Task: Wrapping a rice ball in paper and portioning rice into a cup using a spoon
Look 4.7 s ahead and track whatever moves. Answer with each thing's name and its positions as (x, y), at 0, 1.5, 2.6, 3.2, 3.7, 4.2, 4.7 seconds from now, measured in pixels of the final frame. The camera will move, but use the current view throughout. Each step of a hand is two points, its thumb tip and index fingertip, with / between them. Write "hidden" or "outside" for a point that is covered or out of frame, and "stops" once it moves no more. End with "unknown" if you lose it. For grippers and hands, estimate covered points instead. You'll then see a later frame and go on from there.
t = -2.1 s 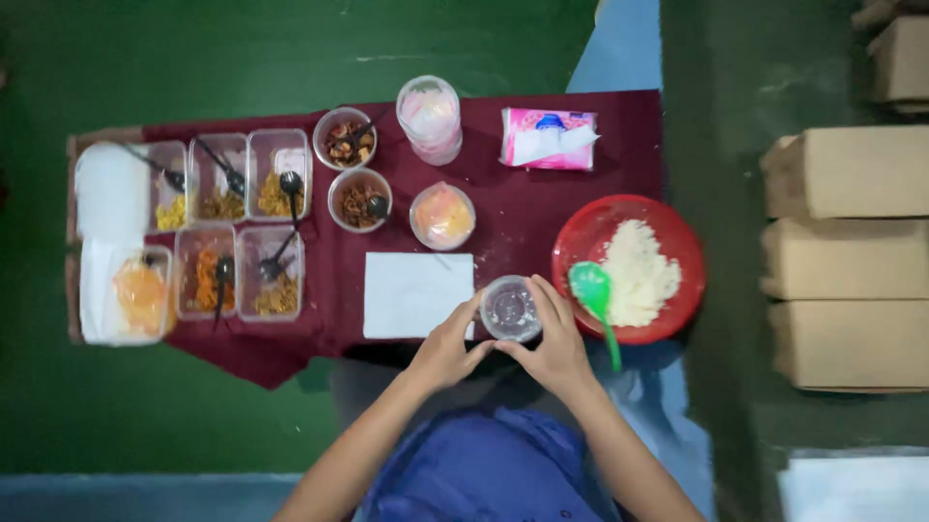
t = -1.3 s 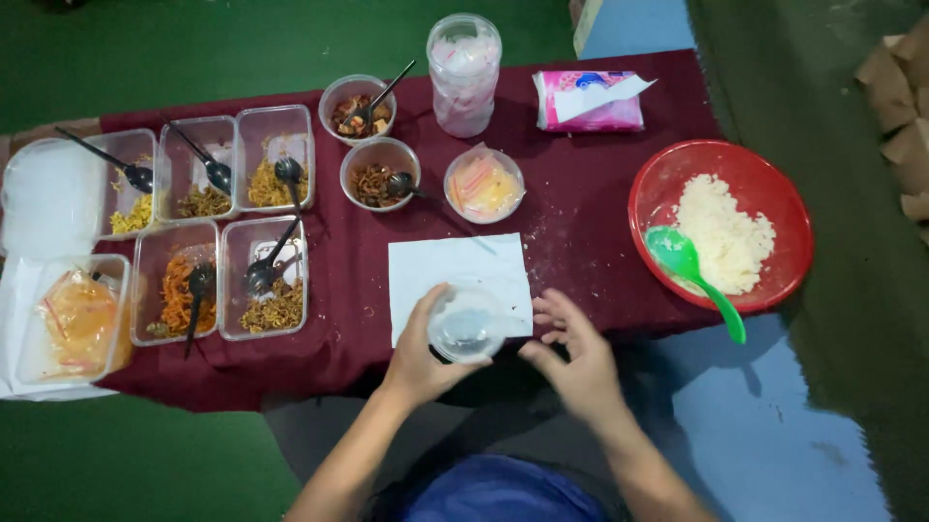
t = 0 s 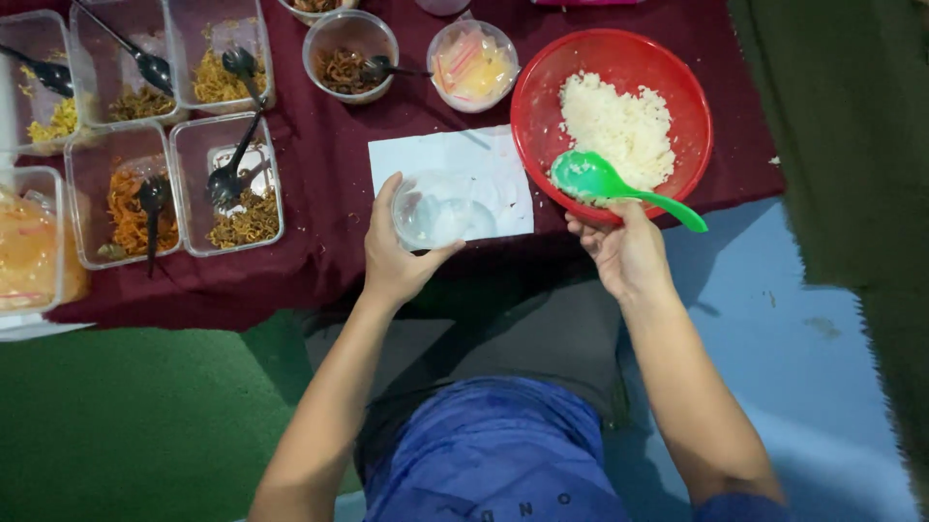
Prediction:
clear plastic cup: (433, 212) (447, 199) (449, 205) (443, 201) stops
green plastic rice spoon: (604, 181) (621, 111) (608, 131) (451, 181) (442, 183) (527, 142) (620, 95)
left hand: (460, 245)/(393, 174) (553, 197)/(504, 133) (470, 240)/(401, 164) (464, 234)/(401, 152) (462, 231)/(393, 151) (464, 228)/(390, 150) (469, 229)/(394, 145)
right hand: (609, 200)/(588, 203) (648, 153)/(651, 120) (638, 157)/(641, 139) (497, 198)/(484, 187) (499, 211)/(475, 188) (572, 185)/(569, 167) (647, 148)/(646, 117)

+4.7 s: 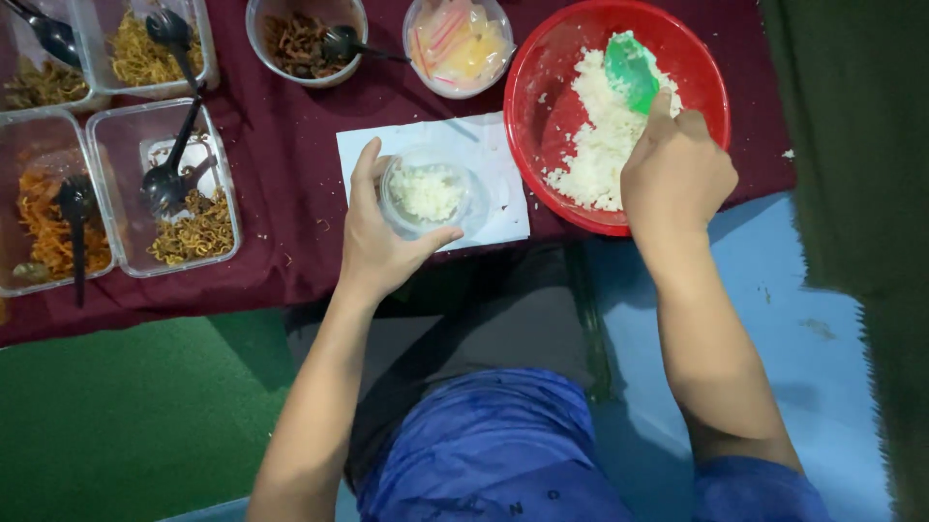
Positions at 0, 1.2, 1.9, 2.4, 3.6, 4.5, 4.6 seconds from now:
green plastic rice spoon: (633, 75) (603, 104) (587, 146) (439, 171) (461, 193) (476, 204) (467, 205)
left hand: (460, 233)/(369, 137) (460, 239)/(376, 143) (459, 241)/(383, 143) (459, 238)/(371, 136) (446, 243)/(376, 136) (447, 247)/(388, 132) (453, 240)/(392, 130)
right hand: (660, 139)/(661, 103) (640, 138)/(636, 118) (629, 180)/(625, 154) (501, 216)/(475, 186) (502, 204)/(518, 222) (521, 222)/(523, 209) (507, 227)/(510, 220)

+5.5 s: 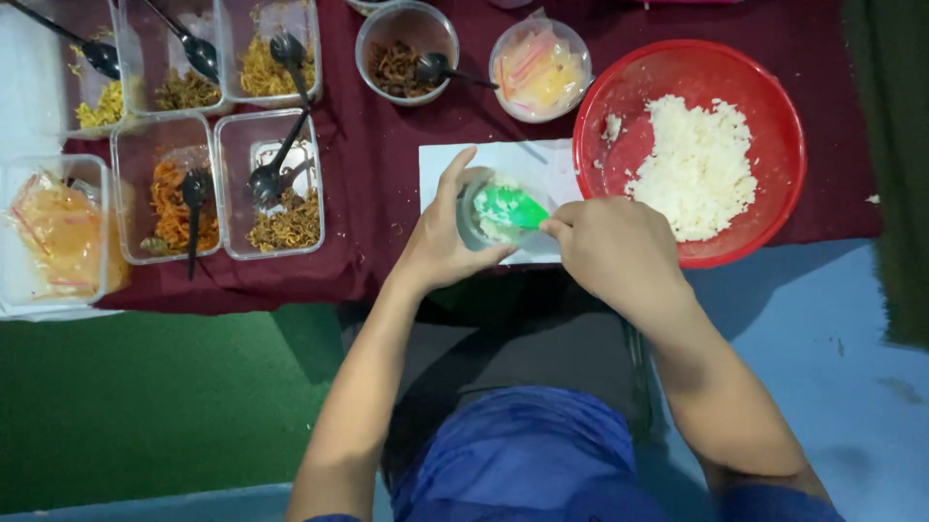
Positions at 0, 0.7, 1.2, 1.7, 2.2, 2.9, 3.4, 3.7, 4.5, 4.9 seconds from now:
clear plastic cup: (496, 212) (496, 213) (498, 212) (513, 208) (531, 216) (531, 216) (531, 216) (531, 216) (531, 216) (515, 216)
red bowl of rice: (690, 152) (690, 152) (690, 152) (690, 152) (697, 161) (715, 184) stops
green plastic rice spoon: (514, 207) (521, 209) (520, 208) (756, 135) (804, 125) (657, 200) (695, 161) (670, 157) (656, 186) (619, 196)
left hand: (511, 252)/(471, 147) (512, 254)/(472, 149) (512, 252)/(472, 147) (517, 235)/(485, 158) (579, 163)/(571, 115) (607, 211)/(589, 183) (618, 219)/(593, 169) (618, 222)/(594, 167) (531, 222)/(518, 178) (525, 262)/(483, 160)
right hand: (556, 220)/(554, 233) (563, 223)/(566, 231) (555, 234)/(559, 224) (776, 195)/(775, 175) (756, 227)/(810, 179) (694, 237)/(688, 237) (722, 217)/(727, 182) (699, 220)/(698, 178) (700, 214)/(690, 198) (671, 231)/(656, 205)

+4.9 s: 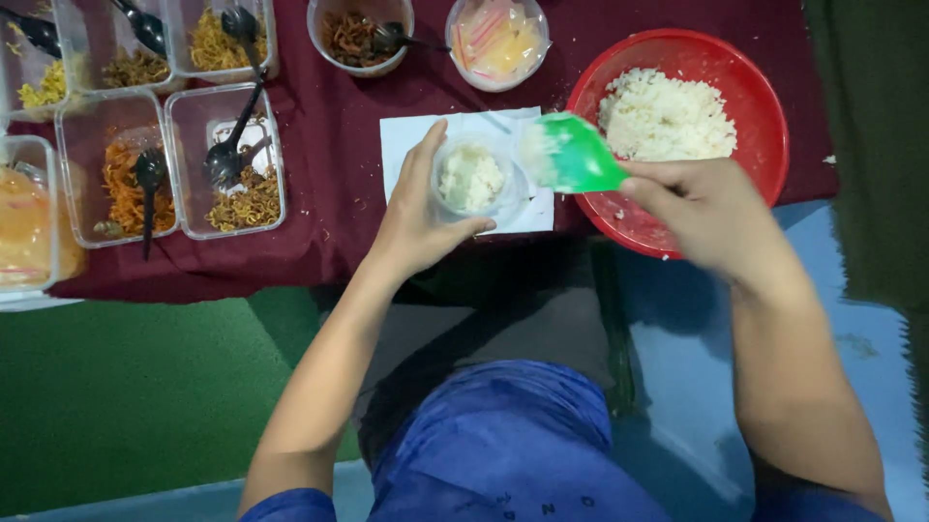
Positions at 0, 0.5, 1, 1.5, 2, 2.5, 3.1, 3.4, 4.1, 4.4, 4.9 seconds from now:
clear plastic cup: (470, 177) (441, 176) (438, 176) (431, 177) (435, 177) (438, 178) (442, 178) (441, 177) (448, 175) stops
green plastic rice spoon: (576, 155) (471, 148) (505, 160) (475, 165) (478, 144) (462, 171) (464, 176) (478, 180) (474, 180) (476, 191) (481, 187)
left hand: (489, 228)/(441, 125) (471, 220)/(410, 110) (472, 226)/(405, 115) (470, 224)/(403, 115) (470, 224)/(406, 113) (472, 222)/(407, 116) (471, 226)/(412, 115) (471, 224)/(417, 116) (478, 226)/(427, 122) (468, 230)/(439, 137) (470, 226)/(440, 129)
right hand: (627, 187)/(613, 163) (519, 186)/(508, 154) (542, 187)/(543, 167) (510, 177)/(528, 191) (516, 162)/(527, 172) (501, 182)/(511, 194) (510, 187)/(506, 187) (525, 191)/(525, 198) (532, 198)/(524, 191) (523, 210)/(519, 208) (523, 210)/(520, 201)

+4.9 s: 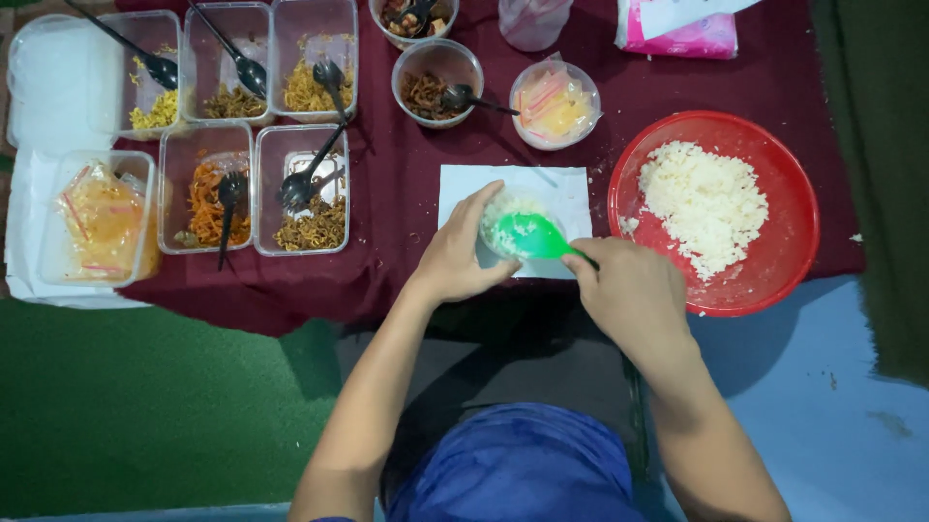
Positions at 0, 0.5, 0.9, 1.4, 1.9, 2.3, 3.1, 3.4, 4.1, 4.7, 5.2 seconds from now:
green plastic rice spoon: (534, 236) (529, 234) (529, 237) (532, 224) (530, 223) (533, 222) (533, 213) (533, 224) (539, 230) (539, 216) (536, 221)
right hand: (572, 261)/(568, 253) (567, 258)/(566, 255) (570, 258)/(568, 263) (570, 242)/(570, 247) (573, 246)/(566, 245) (571, 242)/(570, 243) (580, 235)/(574, 233) (574, 244)/(570, 245) (586, 246)/(581, 250) (586, 223)/(583, 226) (575, 235)/(571, 235)

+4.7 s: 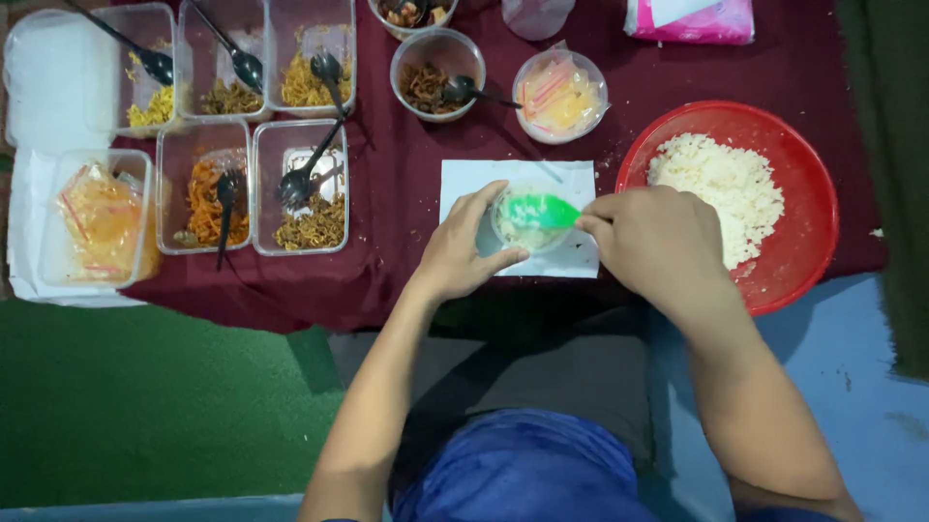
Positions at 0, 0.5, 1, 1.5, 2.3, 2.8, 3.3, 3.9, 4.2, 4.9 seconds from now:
green plastic rice spoon: (543, 213) (540, 218) (546, 225) (543, 226) (542, 242) (543, 247) (559, 226) (554, 234) (559, 236) (539, 249)
left hand: (525, 255)/(505, 179) (525, 258)/(508, 181) (526, 260)/(509, 182) (531, 272)/(509, 181) (526, 279)/(512, 192) (525, 279)/(510, 191) (495, 219)/(489, 196) (506, 232)/(492, 203) (531, 279)/(508, 192) (532, 292)/(509, 183)
right hand: (591, 221)/(589, 224) (580, 233)/(576, 232) (587, 241)/(583, 243) (585, 247)/(580, 243) (590, 265)/(581, 259) (589, 266)/(579, 264) (611, 253)/(600, 246) (606, 259)/(598, 250) (607, 260)/(599, 251) (589, 267)/(579, 265)

